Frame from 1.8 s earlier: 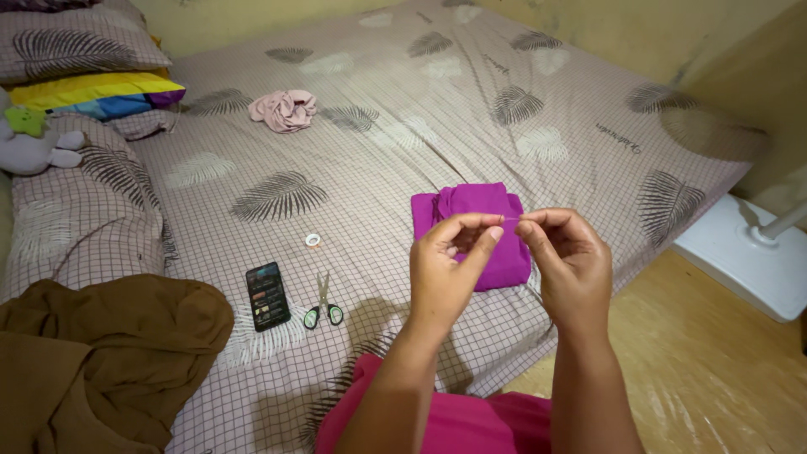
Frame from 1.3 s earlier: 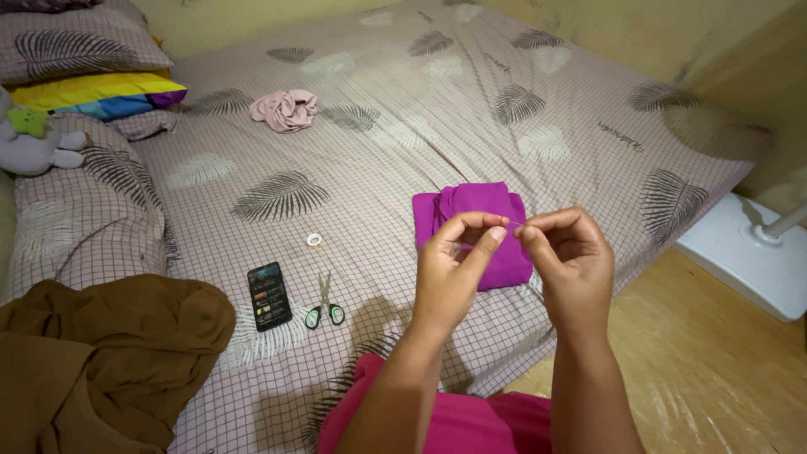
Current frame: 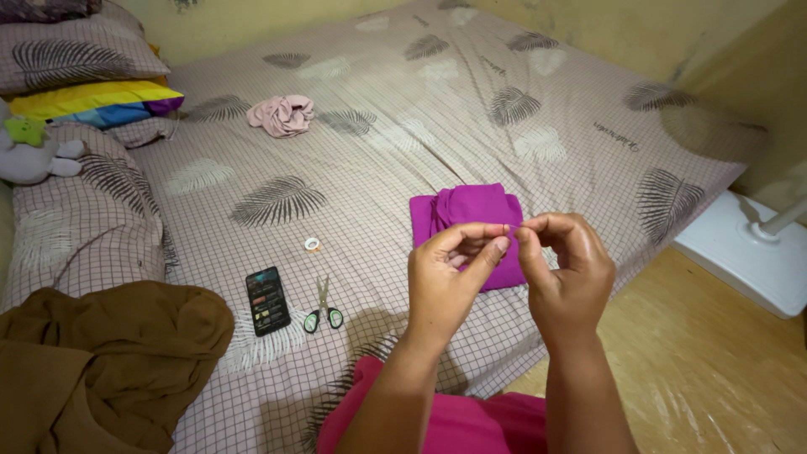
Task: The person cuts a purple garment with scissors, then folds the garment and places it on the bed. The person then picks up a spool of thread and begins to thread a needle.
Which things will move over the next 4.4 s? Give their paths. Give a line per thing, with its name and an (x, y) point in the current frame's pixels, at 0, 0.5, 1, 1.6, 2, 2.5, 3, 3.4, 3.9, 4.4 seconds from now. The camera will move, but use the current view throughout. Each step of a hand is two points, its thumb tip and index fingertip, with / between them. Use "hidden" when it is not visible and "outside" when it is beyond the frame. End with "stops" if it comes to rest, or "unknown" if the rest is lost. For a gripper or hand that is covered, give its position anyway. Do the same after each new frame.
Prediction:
thin thread strand: (506, 228) (506, 227) (510, 231) (512, 233) (513, 233) (511, 234) (498, 233) (498, 227) (513, 222) (548, 232)
left hand: (503, 242)/(503, 226) (501, 240)/(501, 224) (505, 242)/(503, 227) (507, 243)/(505, 228) (508, 244)/(506, 229) (507, 243)/(507, 228) (495, 238)/(490, 202) (495, 229)/(493, 221) (509, 224)/(508, 215) (543, 234)/(543, 224)
right hand: (523, 228)/(530, 227) (523, 229)/(532, 230) (524, 229)/(532, 229) (527, 230)/(531, 228) (527, 230)/(531, 228) (523, 232)/(528, 229) (520, 233)/(527, 230) (516, 237)/(517, 223) (523, 236)/(523, 231) (562, 244)/(561, 243)

